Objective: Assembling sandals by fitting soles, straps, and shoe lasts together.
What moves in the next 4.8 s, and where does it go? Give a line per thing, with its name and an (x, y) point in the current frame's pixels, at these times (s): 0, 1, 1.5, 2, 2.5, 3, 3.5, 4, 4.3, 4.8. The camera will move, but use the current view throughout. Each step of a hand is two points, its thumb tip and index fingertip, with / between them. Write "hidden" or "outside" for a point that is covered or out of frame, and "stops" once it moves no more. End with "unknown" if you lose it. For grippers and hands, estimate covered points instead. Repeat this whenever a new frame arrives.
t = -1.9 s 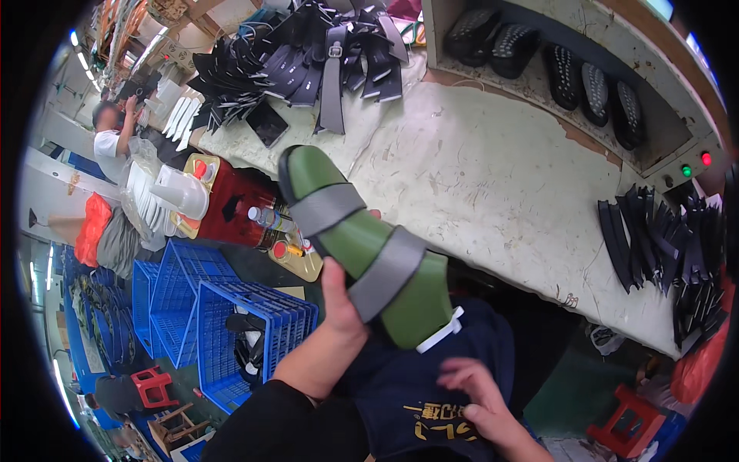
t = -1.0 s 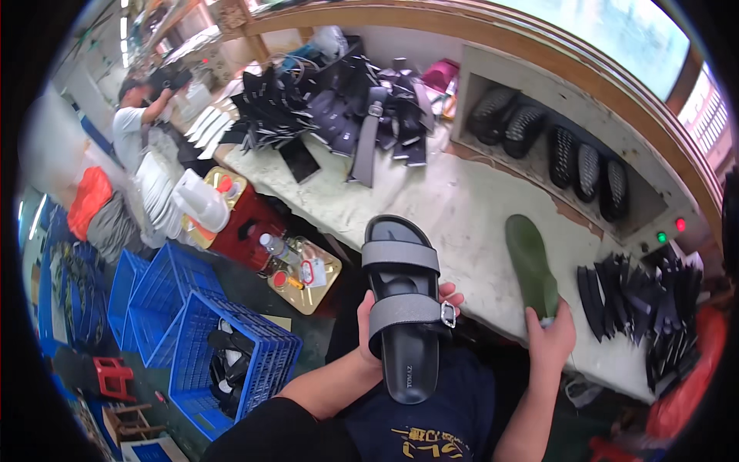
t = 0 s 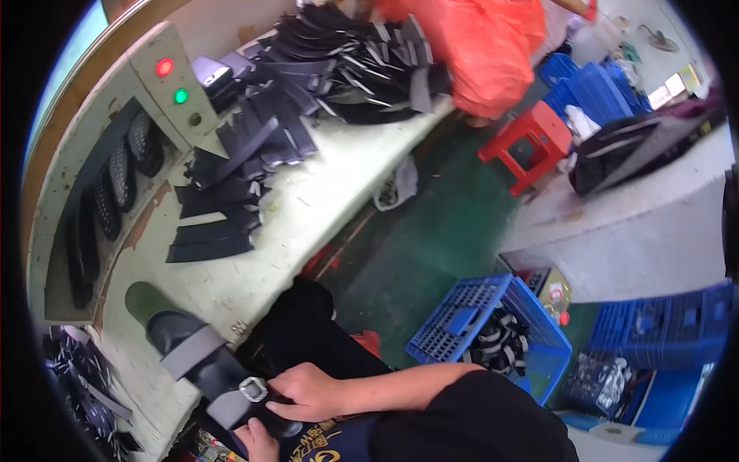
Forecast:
bunch of black buckle straps: (81, 387) (81, 387) (104, 363) (97, 337) (102, 354) (98, 356) (100, 356) (98, 339) (96, 357) (97, 355)
left hand: (251, 417)/(238, 389) (117, 402)/(106, 402) (79, 370)/(88, 385) (96, 352)/(84, 360) (113, 382)/(91, 380) (110, 375)/(88, 372) (104, 388)/(106, 390) (95, 364)/(93, 369) (71, 372)/(73, 382) (171, 391)/(171, 395)
right hand: (274, 403)/(283, 394) (340, 312)/(343, 306) (316, 306)/(318, 302) (307, 309)/(307, 303) (302, 325)/(308, 324) (303, 322)/(311, 321) (308, 313)/(313, 303) (310, 310)/(316, 296) (308, 329)/(312, 312) (126, 292)/(111, 267)

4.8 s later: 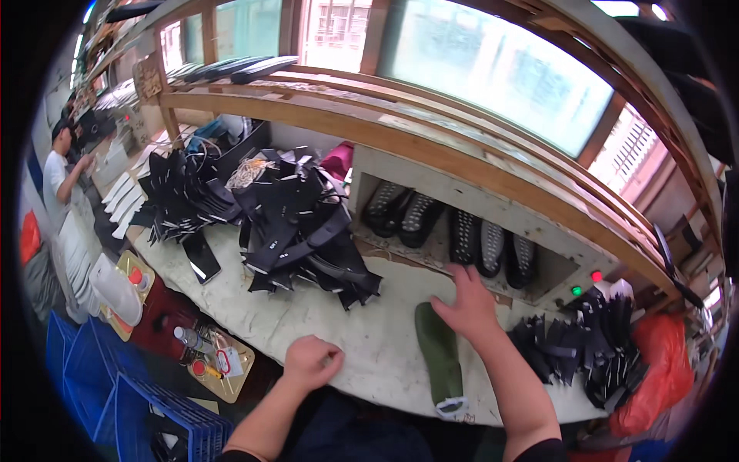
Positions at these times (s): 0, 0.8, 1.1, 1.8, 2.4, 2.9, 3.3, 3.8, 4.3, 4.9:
green shoe last: (440, 358) (440, 358) (440, 358) (399, 378) (382, 397) (381, 394) (379, 393) (363, 407) (341, 447) outside
black sole with dimpled underside: (463, 237) (495, 280) (387, 374) (376, 377) (402, 377) (399, 374) (401, 377) (383, 388) (351, 429) outside
left hand: (339, 357)/(334, 357) (358, 367)/(353, 354) (396, 386)/(401, 364) (383, 381)/(390, 370) (360, 390)/(395, 381) (352, 386)/(390, 379) (351, 381)/(384, 378) (325, 387)/(368, 384) (307, 420)/(351, 418) outside
right hand: (438, 301)/(452, 276) (517, 309)/(502, 304) (433, 426)/(435, 405) (418, 416)/(433, 399) (562, 305)/(568, 310) (561, 304)/(568, 307) (559, 334)/(561, 331) outside outside outside

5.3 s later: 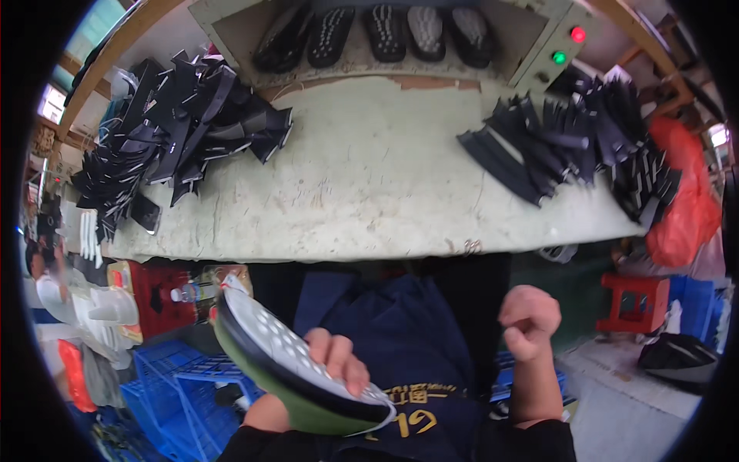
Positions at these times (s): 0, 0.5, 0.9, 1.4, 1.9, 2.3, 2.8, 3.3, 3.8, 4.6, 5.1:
green shoe last: (294, 398) (333, 336) (353, 324) (378, 379) (357, 346) (356, 366) (342, 358) (321, 387) (319, 404) (328, 410) (281, 371)
black sole with dimpled underside: (303, 360) (352, 301) (374, 265) (416, 281) (377, 287) (361, 300) (357, 311) (316, 335) (304, 349) (311, 359) (330, 376)
plain grey strap: (497, 167) (498, 166) (585, 232) (457, 300) (338, 339) (339, 359) (321, 344) (314, 372) (322, 393) (335, 402) (354, 423)
left hand: (274, 366)/(307, 368) (290, 320)/(342, 310) (328, 315)/(367, 299) (376, 344)/(387, 294) (333, 345)/(366, 310) (334, 366)/(360, 319) (329, 360)/(356, 313) (289, 361)/(337, 328) (274, 382)/(330, 342) (290, 399)/(335, 350) (347, 359)/(358, 350)
right hand: (490, 325)/(502, 326) (532, 208)/(528, 192) (592, 194)/(581, 195) (269, 306)/(297, 301) (389, 366)/(403, 355) (371, 372)/(391, 363) (361, 370)/(377, 361) (348, 394)/(360, 381) (342, 399)/(348, 386) (351, 396)/(358, 390) (350, 391)/(351, 344)

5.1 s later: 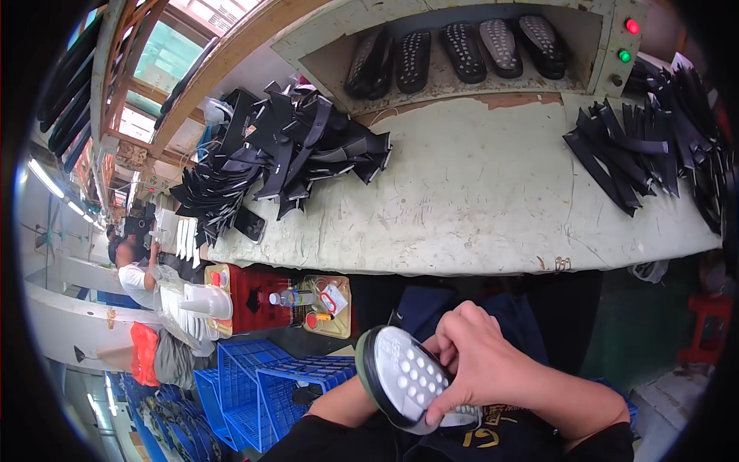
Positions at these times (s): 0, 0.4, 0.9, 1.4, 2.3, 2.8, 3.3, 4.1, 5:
green shoe last: (367, 370) (484, 358) (513, 390) (517, 405) (491, 420) (485, 425) (494, 422) (502, 419) (494, 419)
black sole with dimpled underside: (413, 379) (507, 285) (528, 317) (525, 350) (518, 362) (522, 368) (528, 371) (509, 379) (500, 381)
plain grey strap: (423, 426) (469, 330) (528, 350) (528, 391) (531, 397) (536, 399) (537, 401) (542, 395) (533, 397)
left hand: (433, 365)/(445, 359) (468, 328)/(496, 312) (506, 354)/(512, 341) (524, 404)/(494, 395) (522, 396)/(493, 385) (527, 404)/(504, 392) (534, 402)/(507, 389) (487, 283)/(515, 294) (508, 288)/(517, 278)
right hand: (428, 393)/(439, 350) (462, 300)/(492, 254) (534, 277)/(549, 291) (557, 297)/(565, 315) (548, 369)/(555, 355) (554, 369)/(565, 355) (553, 377)/(565, 363) (574, 371)/(579, 359) (562, 379)/(571, 362)

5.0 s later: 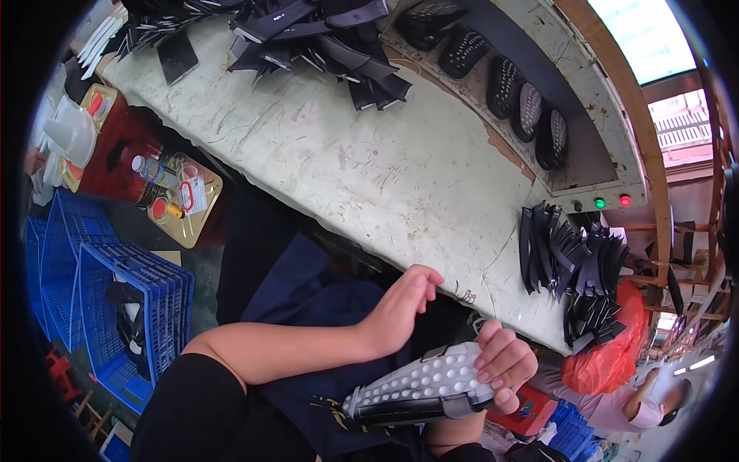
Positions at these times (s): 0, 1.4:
green shoe last: (413, 420) (350, 302)
black sole with dimpled underside: (421, 385) (393, 284)
plain grey strap: (457, 405) (373, 266)
left hand: (434, 297)/(438, 290) (335, 292)/(364, 299)
right hand: (496, 395)/(495, 383) (590, 211)/(581, 211)

